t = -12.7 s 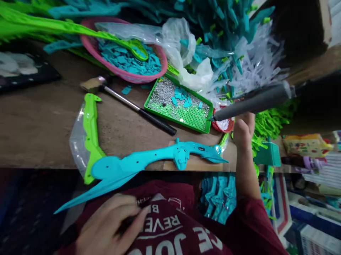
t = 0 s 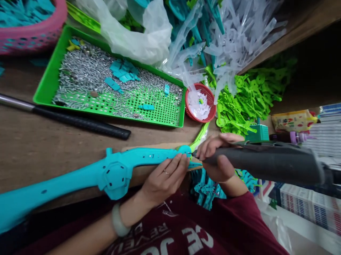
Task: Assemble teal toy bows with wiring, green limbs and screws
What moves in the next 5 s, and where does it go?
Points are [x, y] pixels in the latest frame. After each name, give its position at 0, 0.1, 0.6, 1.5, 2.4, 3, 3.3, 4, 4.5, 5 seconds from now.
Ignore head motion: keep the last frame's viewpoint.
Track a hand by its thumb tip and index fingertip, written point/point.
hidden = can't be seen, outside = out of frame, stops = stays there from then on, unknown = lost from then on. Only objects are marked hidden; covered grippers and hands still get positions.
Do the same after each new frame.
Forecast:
teal toy bow with green limbs: [77, 178] [77, 178] [77, 180] [76, 174] [66, 175] stops
gray electric screwdriver: [264, 163] [258, 162] [250, 164] [222, 61] [306, 143] [311, 65] outside [281, 80] [206, 74] [222, 72]
left hand: [183, 172]/[190, 162] [183, 171]/[190, 162] [183, 172]/[189, 164] [183, 173]/[190, 163] [179, 150]/[181, 135] [193, 125]/[182, 126] [179, 127]/[178, 122] [152, 117]/[159, 109] [174, 197]/[183, 181] [183, 173]/[191, 165]
right hand: [220, 159]/[226, 138] [213, 160]/[220, 141] [207, 164]/[215, 145] [191, 67]/[196, 60] [282, 146]/[268, 99] [280, 74]/[228, 48] [324, 93]/[278, 75] [234, 89]/[229, 78] [176, 73]/[180, 72] [190, 70]/[189, 68]

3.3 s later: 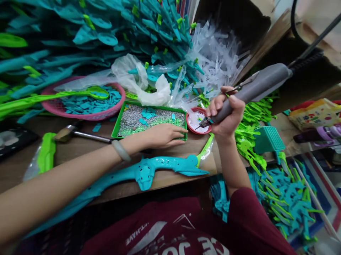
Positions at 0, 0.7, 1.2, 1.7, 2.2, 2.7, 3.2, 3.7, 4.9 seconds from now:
teal toy bow with green limbs: [121, 174] [121, 174] [121, 174] [121, 177] [127, 172] [123, 174] [122, 178] [122, 178] [125, 180]
gray electric screwdriver: [250, 91] [221, 94] [189, 101] [195, 98] [237, 169] [206, 123] [187, 94] [187, 94] [202, 161]
small teal cover plate: [165, 161] [165, 161] [165, 161] [167, 163] [166, 162] [166, 164] [168, 165] [169, 165] [172, 165]
left hand: [181, 138]/[183, 136] [164, 136]/[169, 131] [183, 191]/[191, 181] [191, 175]/[198, 168] [191, 174]/[197, 165] [192, 174]/[197, 166] [191, 176]/[197, 165] [189, 180]/[196, 169] [187, 181]/[194, 181]
right hand: [232, 96]/[218, 92] [196, 106]/[197, 101] [171, 106]/[175, 105] [176, 103]/[178, 101] [211, 173]/[215, 158] unknown

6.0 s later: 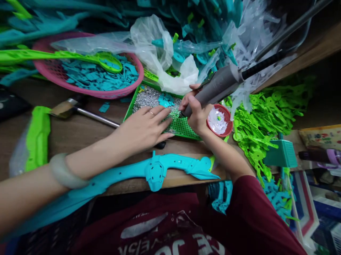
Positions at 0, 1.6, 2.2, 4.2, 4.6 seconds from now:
teal toy bow with green limbs: [129, 171] [130, 173] [137, 173] hidden [131, 188]
gray electric screwdriver: [214, 89] [232, 129] [201, 95] [192, 86] [202, 120]
left hand: [172, 132]/[169, 121] [159, 184]/[164, 171] [168, 181]/[172, 168] unknown
right hand: [188, 95]/[190, 88] [183, 150]/[173, 129] [182, 102]/[188, 95] [189, 86]/[184, 76] unknown

